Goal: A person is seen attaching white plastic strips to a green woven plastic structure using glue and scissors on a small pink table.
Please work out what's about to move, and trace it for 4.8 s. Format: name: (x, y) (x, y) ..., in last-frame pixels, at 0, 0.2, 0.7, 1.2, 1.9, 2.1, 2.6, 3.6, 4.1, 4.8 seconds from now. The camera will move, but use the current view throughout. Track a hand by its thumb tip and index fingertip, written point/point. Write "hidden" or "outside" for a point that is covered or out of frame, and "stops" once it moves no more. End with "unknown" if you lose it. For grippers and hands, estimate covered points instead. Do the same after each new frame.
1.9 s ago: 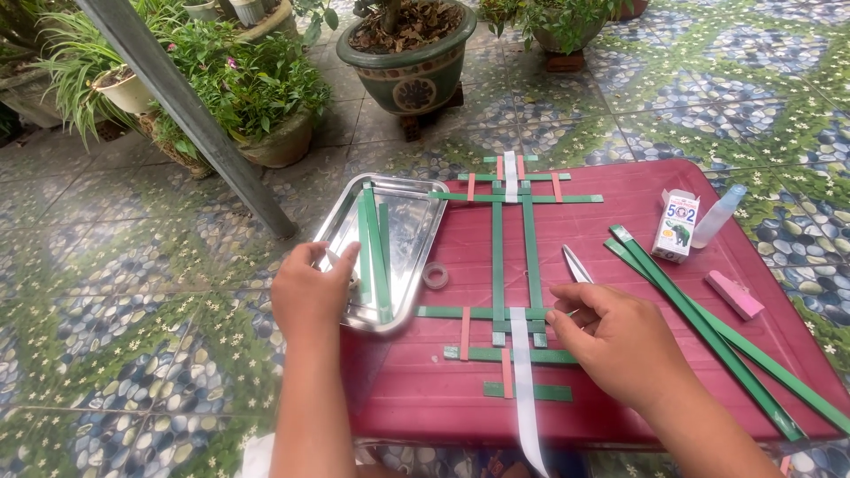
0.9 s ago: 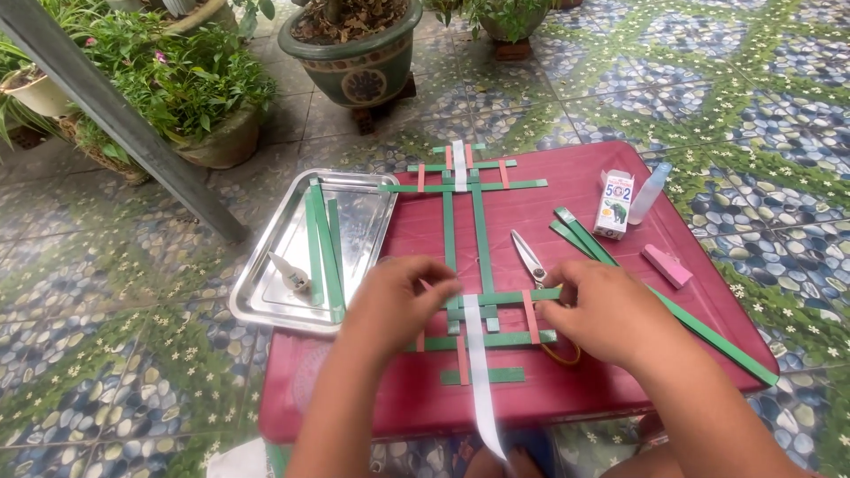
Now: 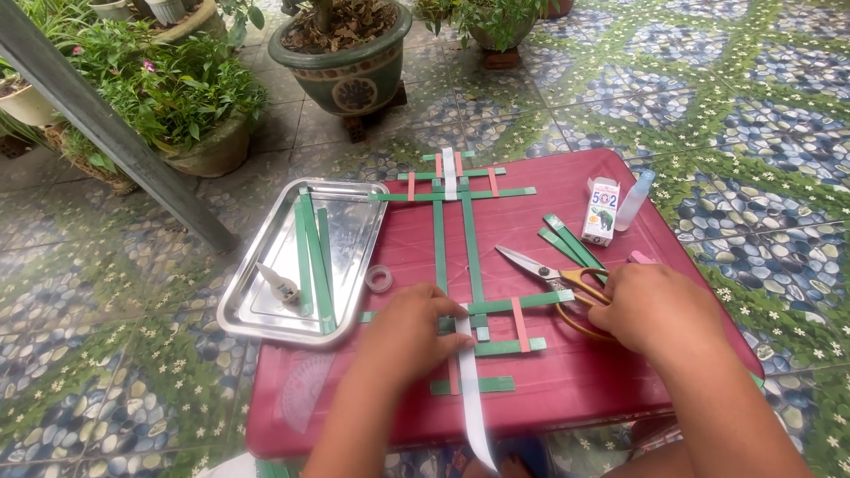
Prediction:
gold-handled scissors: (560, 279) (565, 270) (536, 238) (516, 241) stops
left hand: (473, 342)/(463, 316) (471, 341)/(463, 316) (452, 333)/(458, 324) (451, 339)/(458, 334) (450, 357)/(458, 332) (444, 370)/(455, 325) (451, 367)/(459, 326) (450, 352)/(456, 316) (462, 359)/(468, 317) (467, 353)/(479, 327)
right hand: (596, 308)/(612, 307) (591, 298)/(624, 302) (557, 266)/(576, 263) (536, 269)/(553, 266) (501, 351)/(492, 342) (504, 353)/(496, 346) (510, 344)/(499, 338) (531, 317)/(518, 316) (522, 328)/(510, 325) (545, 309)/(529, 306)

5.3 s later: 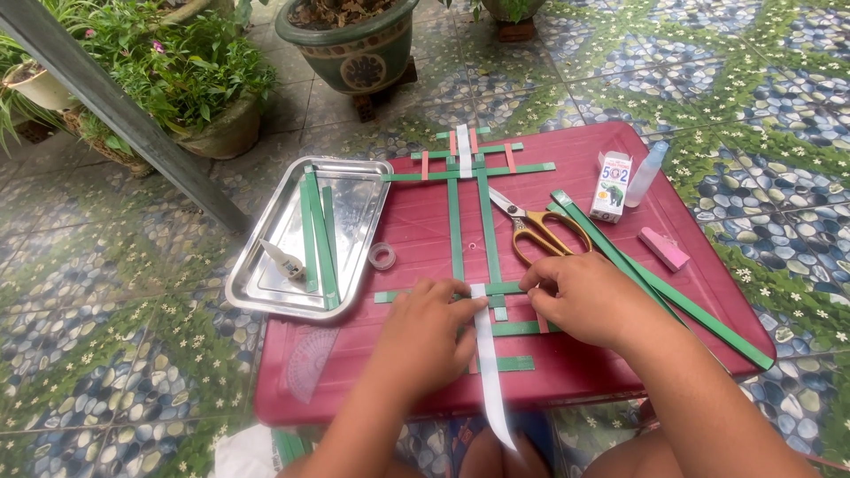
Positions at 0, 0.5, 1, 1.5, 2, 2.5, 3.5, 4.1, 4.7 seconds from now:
long pink plastic strip: hidden hidden hidden (814, 453) (792, 446) (837, 466) (635, 434) (615, 438) (629, 466)
left hand: (467, 328)/(485, 307) (459, 318)/(468, 277) (460, 319)/(463, 287) (381, 290)/(384, 273) (443, 291)/(455, 283) (474, 297)/(478, 283) (606, 383)/(616, 384) (586, 384)/(588, 385) (604, 402)/(620, 402)
right hand: (539, 295)/(523, 292) (557, 270)/(541, 270) outside outside (733, 435)/(740, 436) (824, 451)/(812, 438) outside outside (638, 357)/(636, 368)

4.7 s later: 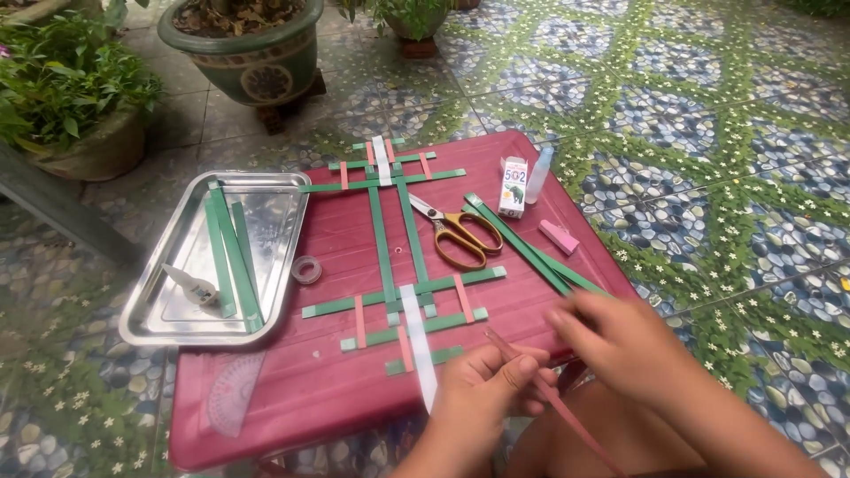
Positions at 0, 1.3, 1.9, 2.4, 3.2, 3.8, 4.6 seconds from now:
gold-handled scissors: (448, 224) (689, 349) (690, 340) (664, 332) (651, 338) (653, 345) (686, 372)
long pink plastic strip: (558, 402) (567, 420) (569, 424) (567, 434) (570, 445) (571, 446) (590, 453)
left hand: (533, 359)/(544, 357) (555, 383)/(520, 323) (560, 387)/(518, 317) (561, 400)/(526, 319) (565, 409)/(531, 325) (566, 410)/(536, 329) (565, 402)/(530, 331)
right hand: (554, 318)/(554, 329) (691, 398)/(696, 379) (718, 386)/(725, 363) (695, 371)/(705, 352) (681, 377)/(708, 352) (690, 384)/(720, 355) (662, 433)/(657, 394)

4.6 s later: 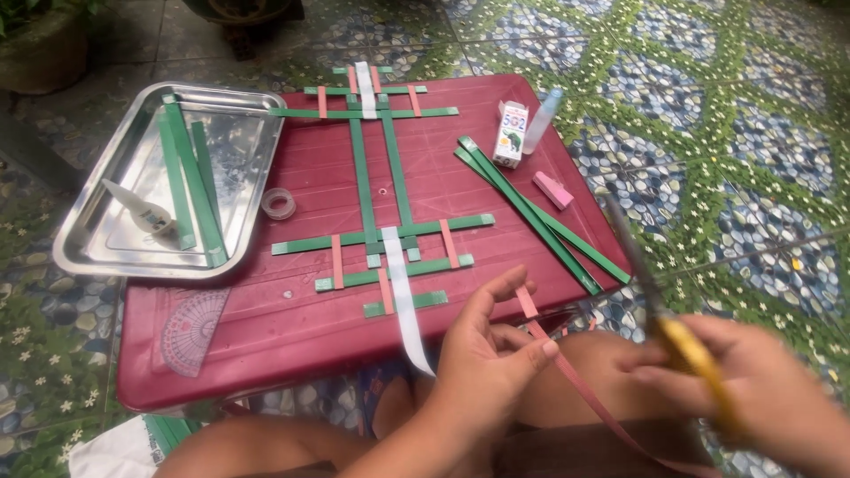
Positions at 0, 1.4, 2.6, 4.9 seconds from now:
gold-handled scissors: (664, 325) (600, 320) (605, 327) outside
long pink plastic strip: (584, 392) (578, 391) (577, 366) hidden
left hand: (556, 345)/(523, 274) (548, 335)/(521, 273) (571, 357)/(547, 286) unknown
right hand: (638, 380)/(636, 344) (570, 375)/(588, 372) (578, 389)/(591, 373) outside

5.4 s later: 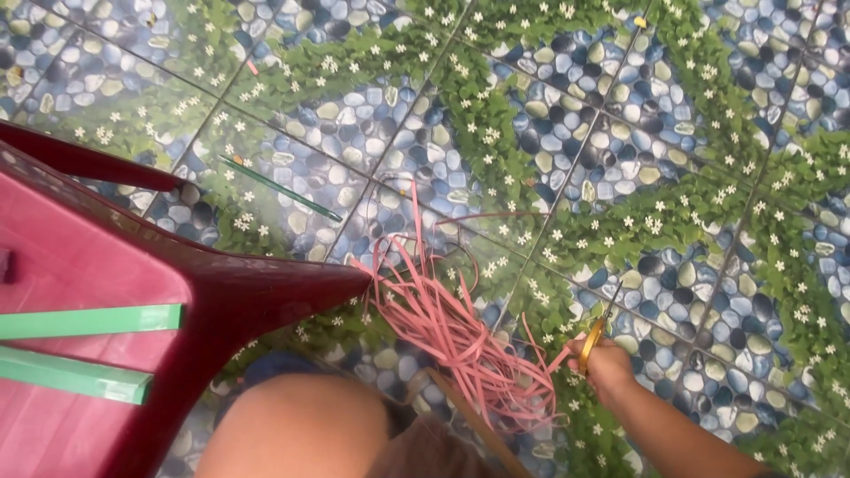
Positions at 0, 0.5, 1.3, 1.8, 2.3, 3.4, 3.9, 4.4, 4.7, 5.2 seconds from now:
gold-handled scissors: (596, 328) (689, 271) outside outside outside outside outside outside outside outside
pink plastic strip: (556, 362) (618, 369) outside outside outside outside outside outside outside outside
right hand: (570, 344)/(576, 342) (600, 363)/(621, 343) outside outside outside outside outside outside outside outside

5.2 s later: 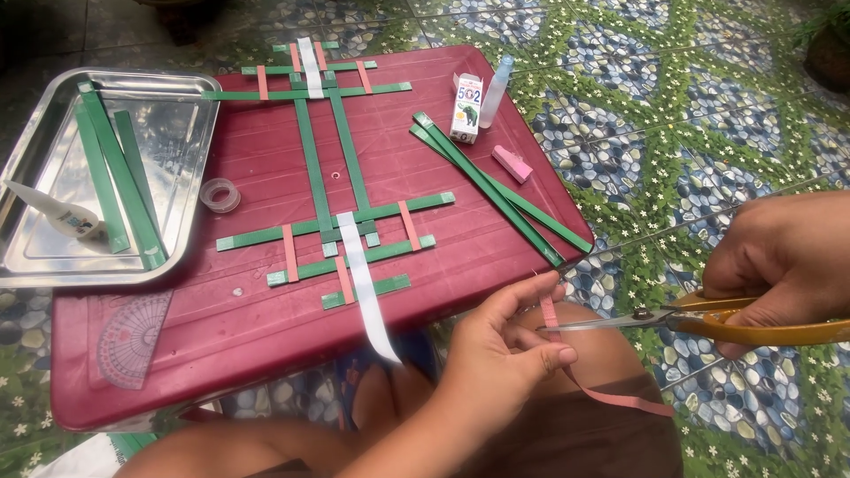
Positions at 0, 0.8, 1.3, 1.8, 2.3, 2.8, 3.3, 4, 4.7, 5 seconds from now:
gold-handled scissors: (675, 316) (666, 321) (662, 324) (653, 325) (638, 328) (620, 328) (616, 330) (689, 313) (727, 338) (780, 337)
pink plastic strip: (586, 389) (583, 394) (582, 397) (581, 395) (594, 398) (591, 397) (583, 393) (615, 371) (651, 361) (692, 351)
left hand: (571, 351)/(553, 280) (567, 354)/(549, 283) (563, 354)/(547, 287) (561, 353)/(544, 286) (559, 352)/(541, 282) (550, 349)/(540, 276) (544, 350)/(539, 279) (561, 340)/(538, 271) (585, 311)/(592, 306) (710, 335)/(741, 319)
right hand: (721, 358)/(752, 329) (691, 357)/(744, 336) (687, 361)/(747, 331) (679, 362)/(735, 342) (640, 348)/(719, 341) (633, 343)/(700, 350) (624, 343)/(699, 348) (649, 376)/(659, 367) (662, 383)/(683, 384) (697, 379)/(721, 379)

